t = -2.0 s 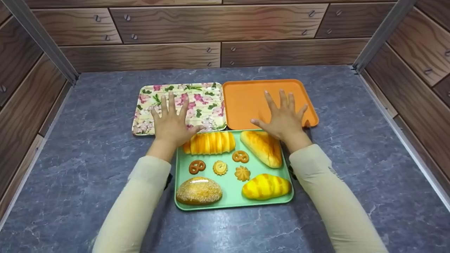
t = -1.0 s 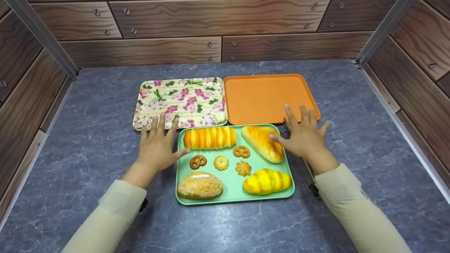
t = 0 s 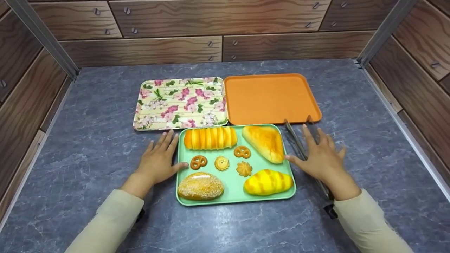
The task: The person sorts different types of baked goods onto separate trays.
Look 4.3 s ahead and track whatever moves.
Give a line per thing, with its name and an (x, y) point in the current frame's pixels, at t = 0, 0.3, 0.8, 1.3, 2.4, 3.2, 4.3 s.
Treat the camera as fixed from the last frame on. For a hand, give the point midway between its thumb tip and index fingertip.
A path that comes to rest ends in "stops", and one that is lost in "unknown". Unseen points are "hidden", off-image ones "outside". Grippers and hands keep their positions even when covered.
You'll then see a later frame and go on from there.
metal tongs: (307, 153) (307, 153) (307, 153) (310, 154) (307, 135) (288, 147) (289, 145)
right hand: (299, 143) (304, 146) (309, 150) (315, 151) (312, 139) (295, 151) (299, 151)

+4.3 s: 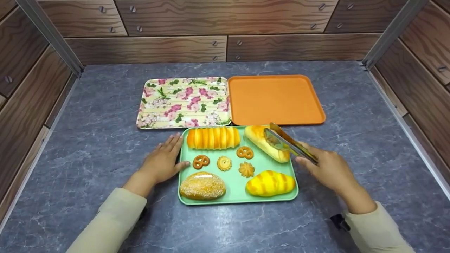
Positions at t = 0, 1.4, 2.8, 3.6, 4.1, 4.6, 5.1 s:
metal tongs: (295, 147) (308, 100) (313, 89) (313, 91) (311, 92) (312, 92) (309, 88)
triangular bread: (268, 143) (289, 95) (299, 87) stops
right hand: (302, 153) (314, 105) (318, 94) (317, 96) (315, 96) (316, 95) (313, 92)

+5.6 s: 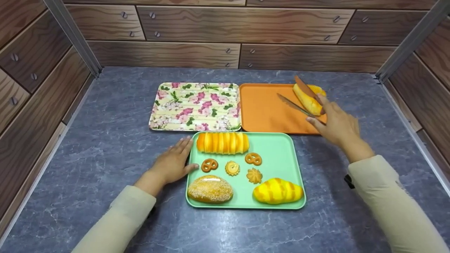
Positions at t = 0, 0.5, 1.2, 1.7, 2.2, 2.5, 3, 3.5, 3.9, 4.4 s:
metal tongs: (308, 104) (292, 120) (264, 138) (256, 142) (255, 142) (255, 143) (253, 144) (257, 135) (264, 121) (282, 111)
ridged orange bread loaf: (222, 143) (222, 143) (222, 143) (222, 143) (222, 143) (223, 142) (220, 143) (222, 128) (232, 110) (255, 97)
right hand: (315, 110) (300, 126) (272, 143) (266, 146) (265, 148) (266, 148) (264, 149) (267, 141) (276, 129) (291, 119)

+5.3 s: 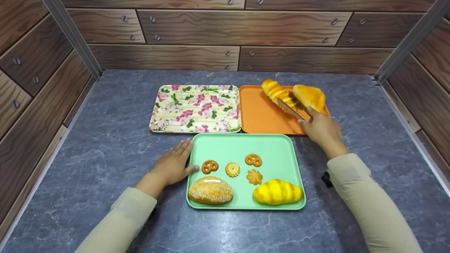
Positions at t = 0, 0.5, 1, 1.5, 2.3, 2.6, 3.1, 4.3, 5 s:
metal tongs: (297, 110) (299, 109) (298, 109) (299, 108) (295, 107) (291, 112) (288, 121) (300, 167) (300, 184)
right hand: (306, 117) (308, 116) (308, 117) (308, 116) (305, 113) (300, 117) (297, 127) (312, 169) (314, 185)

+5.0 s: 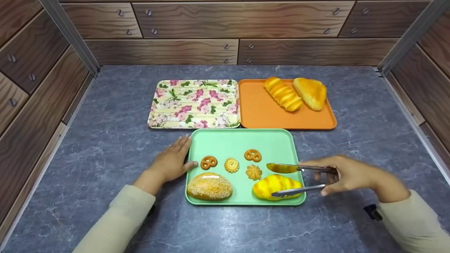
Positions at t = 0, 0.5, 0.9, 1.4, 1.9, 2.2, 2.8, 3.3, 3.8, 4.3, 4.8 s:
metal tongs: (300, 179) (299, 182) (301, 176) (304, 155) (304, 134) (301, 121) (285, 104) (276, 95) (272, 96) (269, 97) (269, 98)
yellow striped croissant: (278, 188) (277, 187) (278, 180) (278, 155) (278, 131) (278, 116) (267, 98) (262, 90) (260, 92) stops
right hand: (314, 180) (311, 183) (315, 177) (317, 158) (315, 141) (311, 128) (294, 110) (285, 101) (280, 102) stops

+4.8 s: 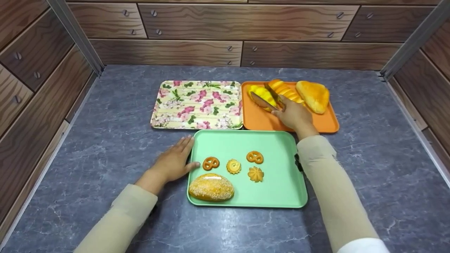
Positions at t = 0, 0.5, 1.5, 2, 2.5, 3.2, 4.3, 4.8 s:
metal tongs: (272, 100) (273, 97) (270, 88) (252, 124) (244, 157) (241, 178) (243, 181) (254, 149)
oval sesame bun: (212, 188) (212, 188) (212, 188) (212, 188) (212, 188) (212, 188) (212, 184) (224, 146)
right hand: (280, 107) (282, 102) (279, 97) (260, 129) (255, 161) (252, 179) (252, 181) (269, 155)

